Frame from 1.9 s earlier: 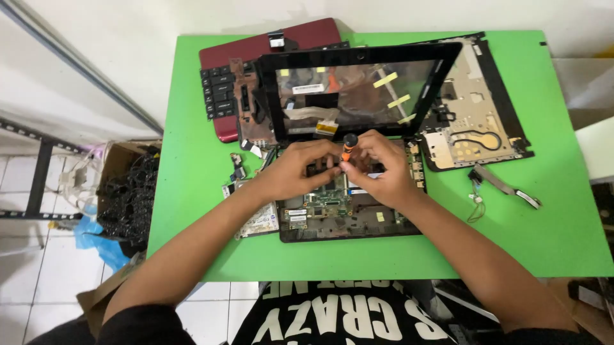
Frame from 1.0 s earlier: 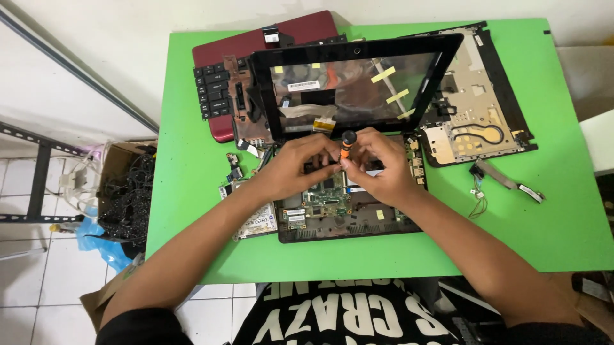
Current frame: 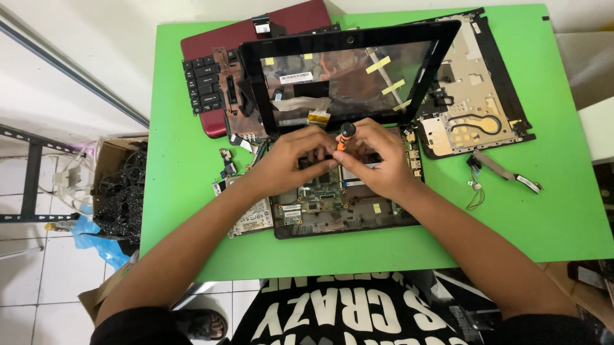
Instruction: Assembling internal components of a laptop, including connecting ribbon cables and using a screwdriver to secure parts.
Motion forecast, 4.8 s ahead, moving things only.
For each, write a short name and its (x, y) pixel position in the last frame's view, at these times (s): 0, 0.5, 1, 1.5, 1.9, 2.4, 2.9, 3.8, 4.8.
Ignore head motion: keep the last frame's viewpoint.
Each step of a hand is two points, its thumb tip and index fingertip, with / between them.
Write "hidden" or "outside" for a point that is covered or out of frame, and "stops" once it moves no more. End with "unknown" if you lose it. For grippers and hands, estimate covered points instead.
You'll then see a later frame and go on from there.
left hand: (334, 163)/(336, 154) (333, 160)/(337, 151) (335, 162)/(340, 150) (334, 161)/(343, 151) (336, 161)/(341, 152) (335, 163)/(337, 154) (335, 159)/(341, 148) (331, 162)/(337, 149) (332, 160)/(338, 141)

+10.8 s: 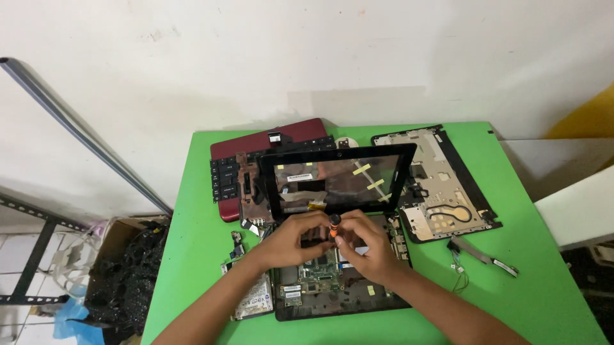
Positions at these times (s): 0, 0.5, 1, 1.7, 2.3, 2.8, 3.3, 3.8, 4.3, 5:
right hand: (336, 239)/(334, 236) (335, 238)/(338, 226) (330, 243)/(331, 231) (333, 239)/(333, 228) (332, 241)/(336, 233) (335, 239)/(335, 232) (331, 239)/(329, 230) (335, 236)/(332, 226) (337, 237)/(333, 223) (334, 239)/(331, 229)

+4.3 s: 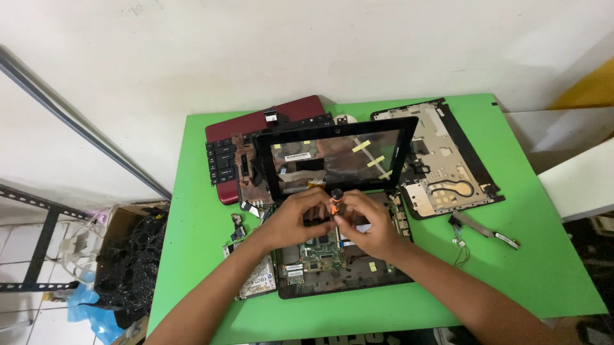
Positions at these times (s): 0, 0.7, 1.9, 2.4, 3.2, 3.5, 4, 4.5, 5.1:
left hand: (336, 223)/(335, 212) (332, 222)/(337, 207) (329, 219)/(330, 201) (331, 222)/(334, 206) (331, 221)/(335, 207) (329, 220)/(333, 188) (318, 203)/(334, 193) (330, 209)/(346, 200) (317, 203)/(340, 198)
right hand: (337, 216)/(333, 202) (333, 218)/(331, 209) (326, 204)/(333, 197) (332, 211)/(332, 198) stops

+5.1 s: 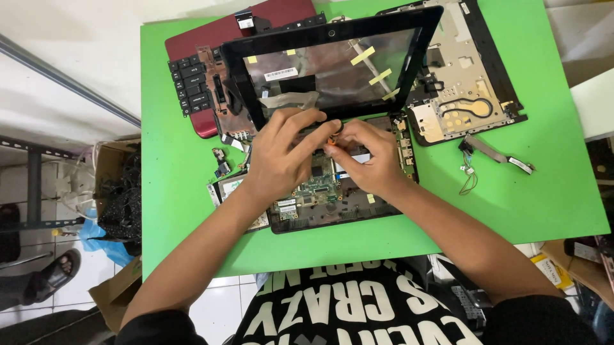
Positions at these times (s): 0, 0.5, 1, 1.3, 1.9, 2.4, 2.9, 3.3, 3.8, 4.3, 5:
left hand: (307, 132)/(336, 125) (306, 132)/(336, 123) (309, 133)/(337, 123) (311, 136)/(338, 127) (311, 134)/(337, 123) (310, 132)/(335, 119) (309, 134)/(337, 121) (312, 134)/(336, 119) (305, 131)/(334, 117) (305, 129)/(332, 113) (312, 136)/(339, 120)
right hand: (329, 142)/(330, 139) (327, 141)/(327, 129) (332, 144)/(328, 131) (328, 145)/(334, 126) (328, 147)/(335, 122) (330, 144)/(333, 128) (325, 147)/(334, 131) (324, 148)/(334, 133) (329, 144)/(328, 130) (329, 141)/(329, 127) (322, 154)/(332, 136)

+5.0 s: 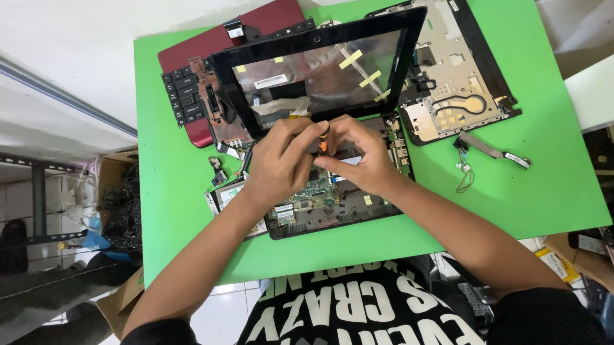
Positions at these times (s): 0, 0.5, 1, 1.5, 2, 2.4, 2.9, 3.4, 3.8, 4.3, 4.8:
orange and black screwdriver: (323, 144) (322, 144) (322, 142) (321, 142) (321, 142) (320, 142) (320, 141) (320, 140) (342, 119) (356, 112) (358, 109)
left hand: (303, 142)/(328, 124) (300, 139)/(328, 122) (302, 137)/(326, 120) (297, 135)/(323, 119) (299, 136)/(323, 118) (298, 135)/(322, 115) (298, 136)/(321, 116) (300, 141)/(314, 111) (304, 139)/(320, 116) (326, 147)/(324, 141) (322, 140)/(319, 136)
right hand: (315, 158)/(324, 140) (313, 155)/(319, 141) (316, 155)/(323, 138) (322, 150)/(320, 141) (320, 149)/(320, 139) (320, 149)/(314, 138) (320, 148)/(314, 139) (318, 150)/(316, 142) (341, 134)/(334, 121) (349, 124)/(350, 113) (351, 119)/(351, 110)

